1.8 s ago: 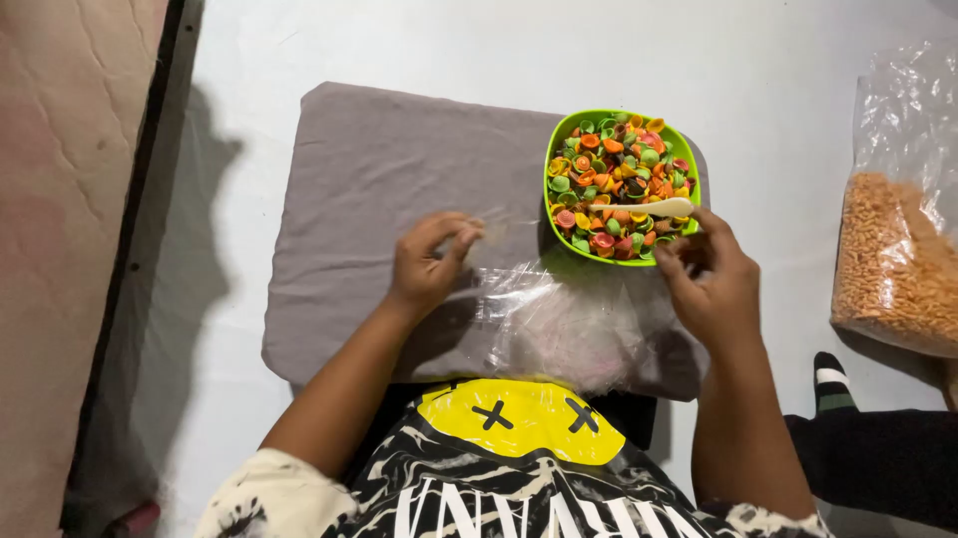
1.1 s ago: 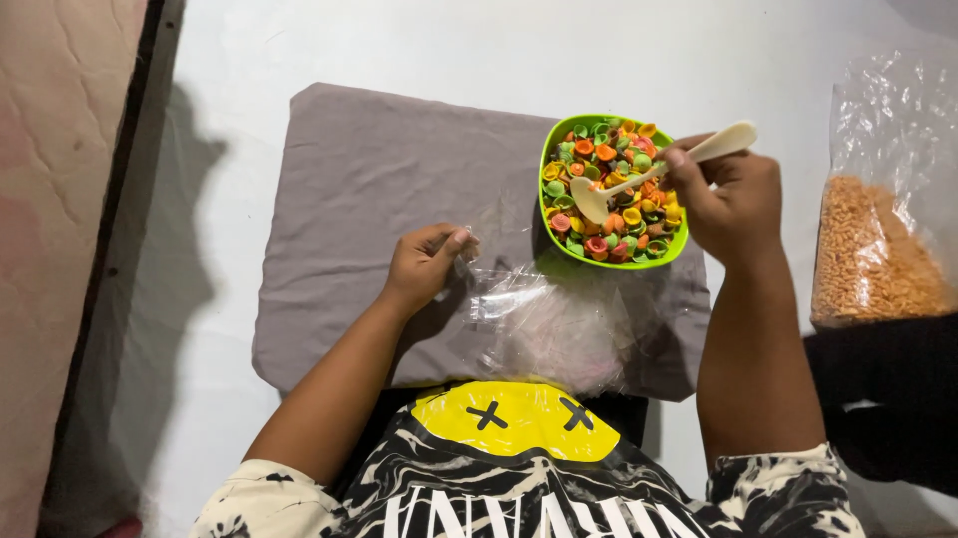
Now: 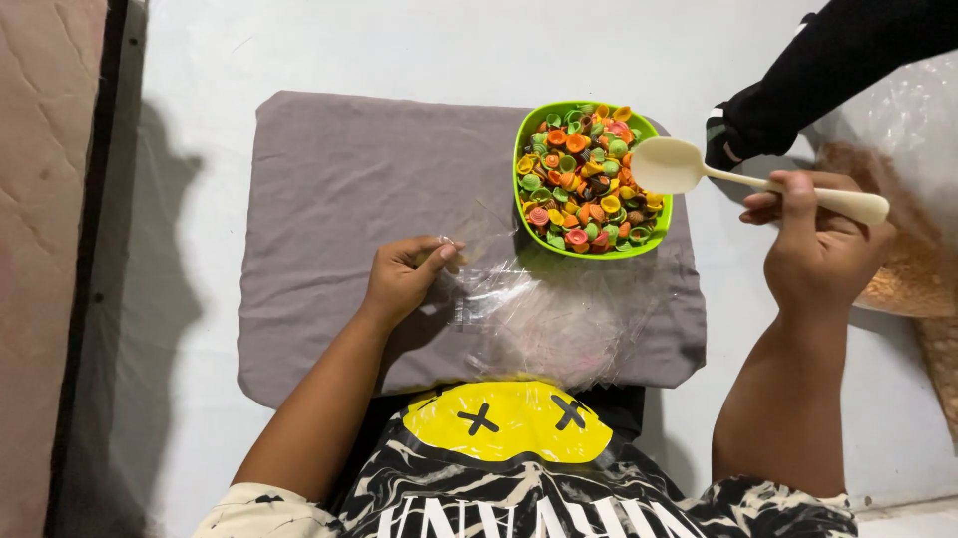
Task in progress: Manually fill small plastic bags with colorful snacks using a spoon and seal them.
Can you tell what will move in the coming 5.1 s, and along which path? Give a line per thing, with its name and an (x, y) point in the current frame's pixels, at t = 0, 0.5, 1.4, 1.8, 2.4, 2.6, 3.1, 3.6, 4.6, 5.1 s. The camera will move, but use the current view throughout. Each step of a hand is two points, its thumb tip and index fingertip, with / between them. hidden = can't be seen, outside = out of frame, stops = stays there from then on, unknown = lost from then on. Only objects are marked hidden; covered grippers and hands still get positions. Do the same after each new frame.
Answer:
cream plastic spoon: (748, 182) (735, 188) (728, 187) (683, 193) (604, 188) (599, 193) (580, 201) (579, 200) (558, 199) (512, 216)
small clear plastic bag: (469, 245) (469, 245) (462, 244) (465, 249) (467, 258) (467, 257) (456, 258) (446, 256) (439, 276) (448, 289)
left hand: (449, 253)/(459, 249) (452, 254)/(459, 249) (446, 250)/(459, 266) (452, 255)/(463, 272) (459, 253)/(466, 277) (457, 252)/(467, 275) (452, 253)/(468, 254) (432, 241)/(455, 230) (396, 228)/(468, 236) (445, 263)/(473, 244)
right hand: (797, 171)/(782, 175) (776, 178)/(753, 199) (781, 181)/(764, 192) (741, 180)/(724, 191) (648, 160)/(638, 192) (643, 165)/(632, 193) (627, 173)/(618, 204) (623, 170)/(613, 194) (592, 165)/(585, 192) (531, 189)/(539, 210)

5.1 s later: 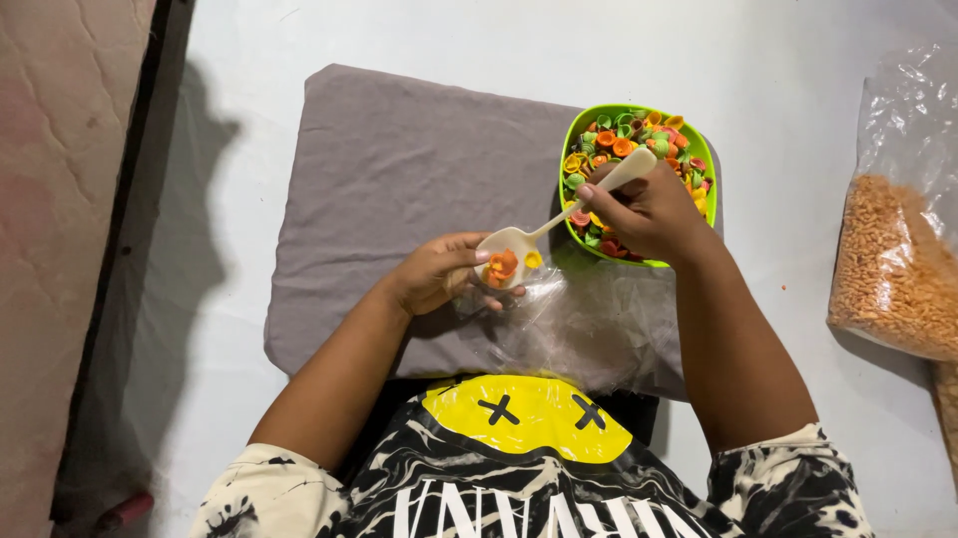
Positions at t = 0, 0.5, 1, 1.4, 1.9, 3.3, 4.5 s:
cream plastic spoon: (563, 215) (568, 197) (618, 178) (563, 210) (596, 199) (763, 201) (745, 204)
small clear plastic bag: (482, 281) (483, 272) (478, 269) (484, 266) (486, 269) (486, 267) (488, 247)
left hand: (484, 255)/(512, 239) (476, 241)/(502, 233) (474, 235)/(510, 227) (476, 230)/(502, 220) (475, 230)/(506, 218) (490, 252)/(511, 221) (477, 230)/(495, 226)
right hand: (587, 190)/(591, 213) (592, 171)/(598, 194) (640, 156)/(645, 168) (589, 190)/(589, 206) (622, 186)/(625, 202) (808, 200)/(790, 212) (802, 201)/(790, 205)

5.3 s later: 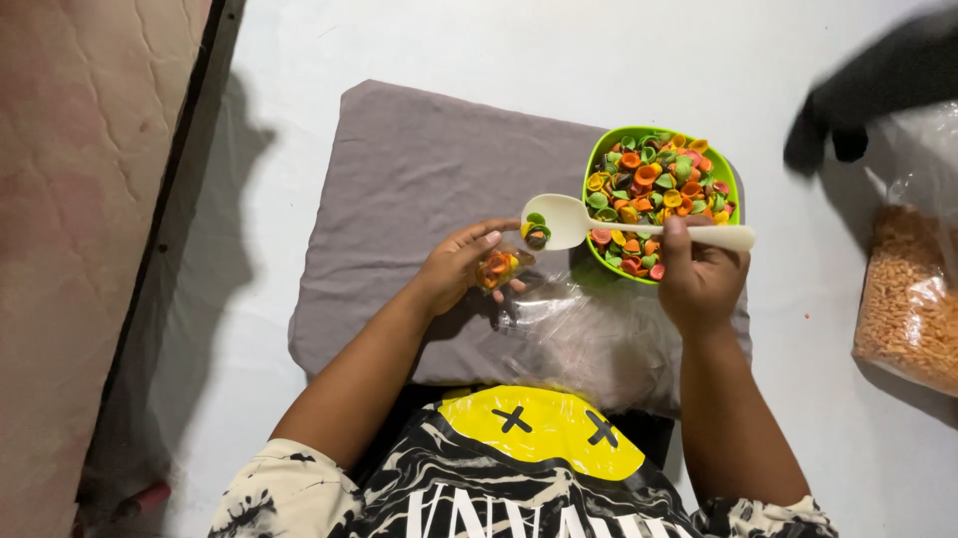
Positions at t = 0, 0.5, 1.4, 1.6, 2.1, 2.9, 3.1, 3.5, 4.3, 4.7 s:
cream plastic spoon: (635, 229) (636, 231) (649, 320) (598, 293) (635, 298) (699, 286) (796, 275) (821, 264) (762, 245) (780, 243)
small clear plastic bag: (503, 262) (503, 263) (504, 265) (510, 275) (524, 254) (504, 225) (500, 232) (504, 235) stops
left hand: (496, 233)/(517, 222) (494, 234)/(519, 224) (499, 241)/(523, 240) (508, 255)/(528, 245) (494, 232)/(524, 231) (480, 226)/(489, 217) (479, 225)/(482, 221) (483, 230)/(501, 217) (493, 236)/(510, 222) (493, 235)/(509, 222)
right hand: (674, 222)/(662, 245) (673, 235)/(661, 244) (636, 284)/(602, 282) (593, 292)/(546, 262) (623, 271)/(579, 225) (740, 262)/(692, 251) (860, 268)/(823, 252) (869, 259)/(843, 261) (815, 241)/(786, 240) (839, 244)/(813, 241)

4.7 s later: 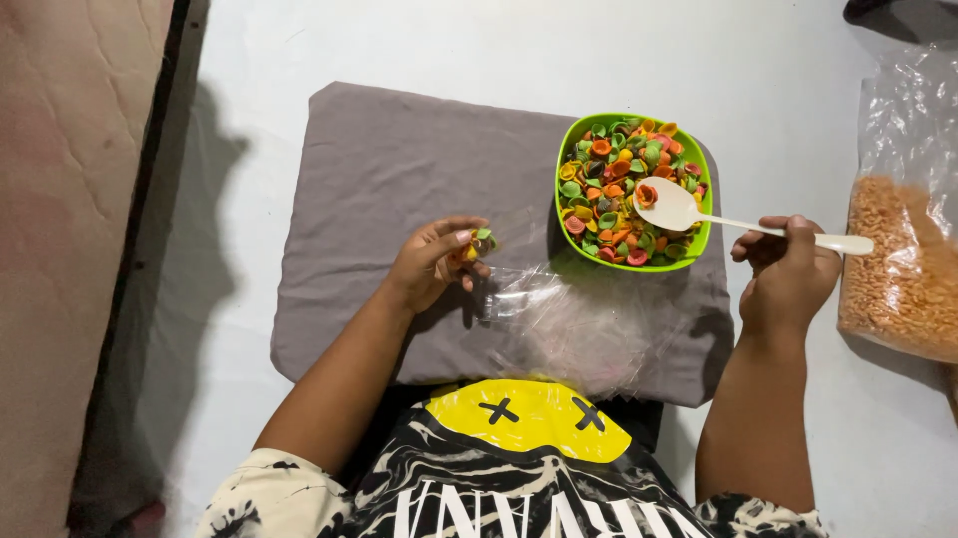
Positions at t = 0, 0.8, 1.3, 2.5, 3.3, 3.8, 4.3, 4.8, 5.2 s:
cream plastic spoon: (745, 226) (660, 214) (622, 225) (681, 224) (721, 234) (745, 219) (723, 220) (715, 225) (739, 219)
small clear plastic bag: (482, 241) (481, 244) (486, 238) (443, 221) (471, 226) stops
left hand: (465, 237)/(482, 223) (464, 235)/(484, 219) (457, 227)/(476, 216) (440, 229)/(448, 201) (453, 218)/(472, 210) (444, 211)/(465, 217) stops
right hand: (801, 223)/(776, 222) (712, 198)/(687, 205) (656, 217)/(631, 222) (734, 238)/(714, 231) (763, 239)/(744, 238) (780, 224)/(765, 222) (754, 229)/(739, 227) (749, 231)/(736, 227) (784, 220)/(761, 219)

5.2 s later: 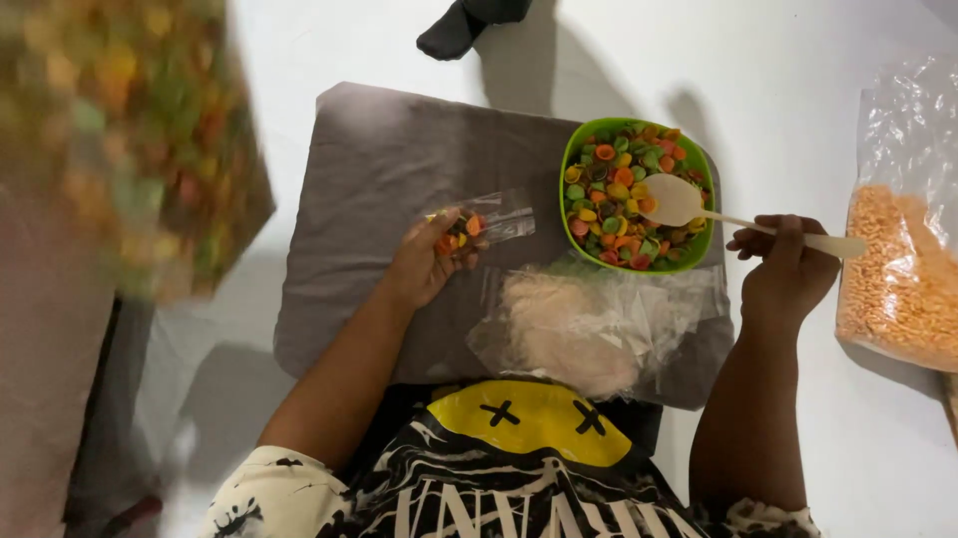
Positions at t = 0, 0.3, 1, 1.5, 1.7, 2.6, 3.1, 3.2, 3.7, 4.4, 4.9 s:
cream plastic spoon: (744, 223) (742, 221) (745, 223) (716, 217) (665, 214) (601, 230) (714, 233) (707, 232) (675, 223) (655, 231) (655, 231)
small clear plastic bag: (481, 226) (480, 226) (483, 226) (483, 223) (480, 227) (469, 220) (455, 212) (454, 212) (453, 213) (461, 223) (475, 246)
left hand: (448, 212)/(471, 216) (448, 211)/(472, 217) (455, 221)/(471, 219) (460, 222)/(480, 219) (457, 214)/(479, 216) (430, 207)/(463, 199) (432, 223)/(451, 211) (437, 224)/(458, 210) (440, 225)/(452, 210) (452, 229)/(467, 209) (482, 262)/(488, 232)
right hand: (789, 224)/(766, 223) (789, 223)/(762, 219) (804, 225)/(778, 224) (776, 218)/(747, 217) (721, 206)/(695, 212) (639, 246)/(612, 240) (760, 245)/(738, 238) (749, 247)/(733, 239) (700, 244)/(736, 220) (697, 296)/(744, 267) (512, 254)/(506, 251)

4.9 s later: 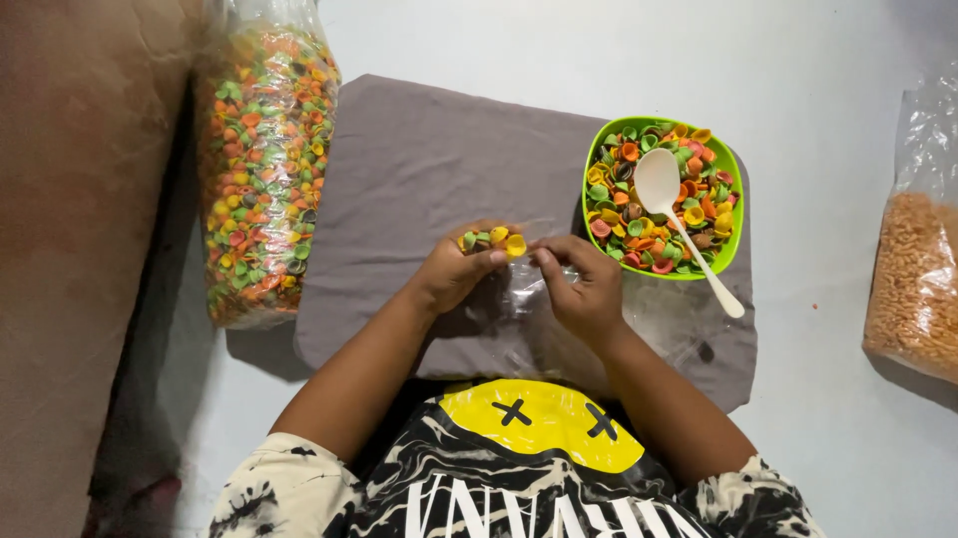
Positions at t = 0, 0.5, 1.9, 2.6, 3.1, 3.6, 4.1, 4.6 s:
small clear plastic bag: (498, 242) (521, 256) (512, 259) (515, 257) (498, 252) (504, 240) (512, 240) (440, 171)
left hand: (504, 259)/(511, 228) (524, 289)/(532, 239) (503, 236)/(517, 236) (506, 236)/(515, 227) (496, 223)/(505, 223) (478, 234)/(503, 211) (495, 233)/(495, 216) (429, 168)/(423, 161)
right hand: (536, 252)/(530, 249) (548, 241)/(544, 240) (535, 241)/(524, 229) (544, 234)/(530, 221) (501, 280)/(504, 242) (523, 261)/(518, 242) (515, 256)/(516, 239) (584, 320)/(591, 287)

